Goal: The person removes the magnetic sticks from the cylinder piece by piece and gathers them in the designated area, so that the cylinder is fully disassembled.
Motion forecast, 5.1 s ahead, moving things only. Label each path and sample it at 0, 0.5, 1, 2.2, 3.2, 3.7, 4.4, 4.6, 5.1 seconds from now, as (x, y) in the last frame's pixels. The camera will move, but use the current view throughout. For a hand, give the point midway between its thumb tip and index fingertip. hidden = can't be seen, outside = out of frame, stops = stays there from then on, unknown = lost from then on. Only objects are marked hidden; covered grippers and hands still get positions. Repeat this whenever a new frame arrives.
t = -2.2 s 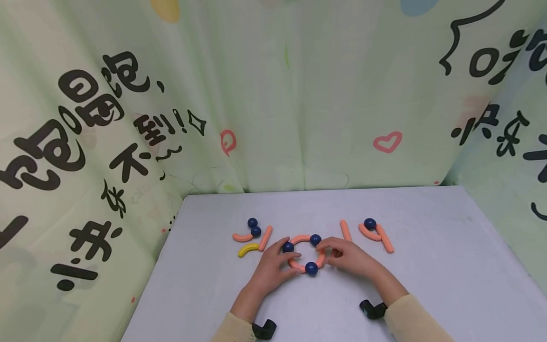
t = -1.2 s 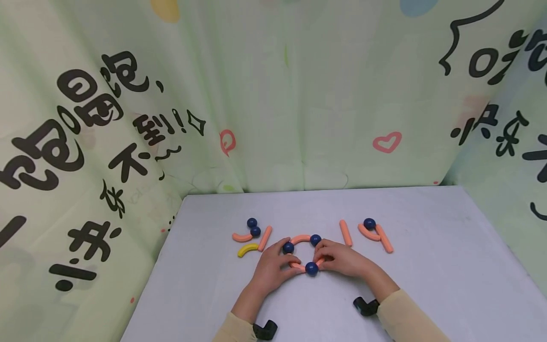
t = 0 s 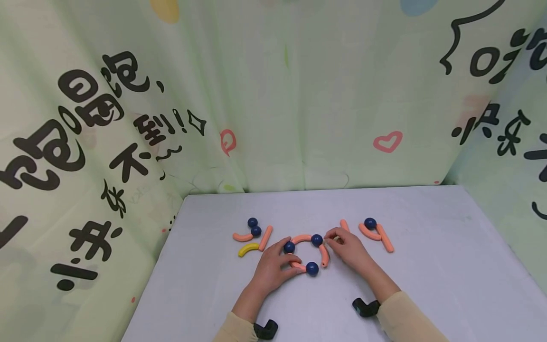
curved pink magnetic stick: (325, 255) (325, 254) (325, 255) (329, 257) (333, 258) (346, 248) (383, 234) (390, 232) (395, 235)
right hand: (331, 238) (326, 235) (325, 238) (328, 239) (333, 245) (346, 235) (382, 221) (390, 220) (394, 225)

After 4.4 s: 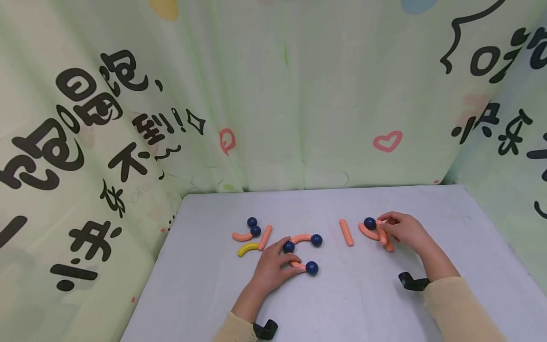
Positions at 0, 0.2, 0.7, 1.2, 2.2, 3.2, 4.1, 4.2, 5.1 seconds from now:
curved pink magnetic stick: (383, 234) (390, 232) stops
dark blue magnetic ball: (316, 240) (316, 240) (316, 240) (316, 240) (316, 240) (317, 239) (318, 238) (319, 238) (337, 229)
right hand: (382, 220) (389, 219) (394, 224) (392, 225) (353, 227) (317, 238) (319, 237) (319, 237) (338, 226)

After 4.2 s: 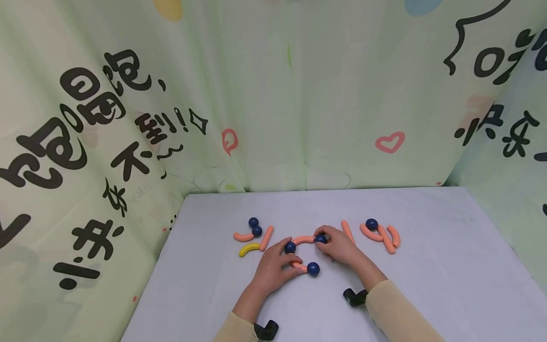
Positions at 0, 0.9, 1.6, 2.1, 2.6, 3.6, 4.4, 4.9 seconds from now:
dark blue magnetic ball: (320, 239) (339, 230) (367, 217) (385, 213) (384, 218) stops
right hand: (321, 238) (340, 227) (367, 214) (384, 211) (385, 214) (383, 210) (336, 226) (319, 233)

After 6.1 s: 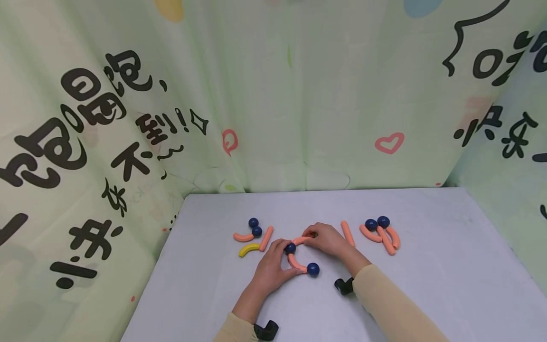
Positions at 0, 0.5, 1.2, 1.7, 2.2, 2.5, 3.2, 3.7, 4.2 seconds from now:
curved pink magnetic stick: (303, 239) (303, 238) (310, 232) (330, 218) (338, 211) (340, 212) stops
right hand: (309, 237) (309, 237) (316, 231) (336, 217) (346, 213) (349, 214) (349, 215) (344, 212) (334, 236)

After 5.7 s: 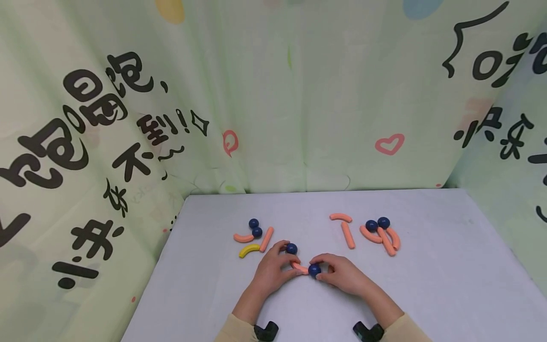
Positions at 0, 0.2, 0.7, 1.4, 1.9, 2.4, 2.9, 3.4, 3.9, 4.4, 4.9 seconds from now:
dark blue magnetic ball: (315, 271) (316, 270) (317, 268) (326, 265) (346, 243) (367, 218) (373, 209) (372, 214) stops
left hand: (308, 264) (308, 264) (308, 264) (307, 263) (307, 255) (302, 249) stops
right hand: (319, 267) (319, 267) (321, 267) (329, 263) (351, 241) (371, 215) (376, 207) (377, 211) (377, 212) (376, 208) (361, 213)

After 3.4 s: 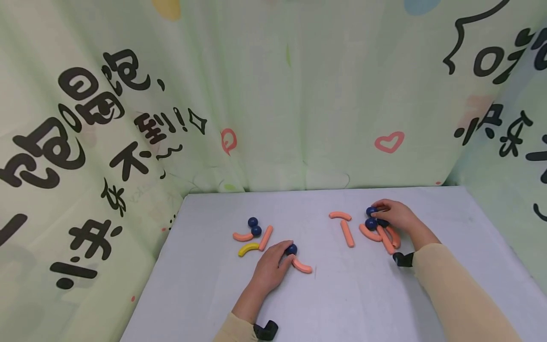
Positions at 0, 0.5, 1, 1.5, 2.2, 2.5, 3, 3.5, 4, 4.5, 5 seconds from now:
right hand: (377, 209) (376, 210) (375, 206) (361, 211) (335, 243) (326, 256) (317, 265) (313, 267) (313, 269) (313, 270) (321, 268)

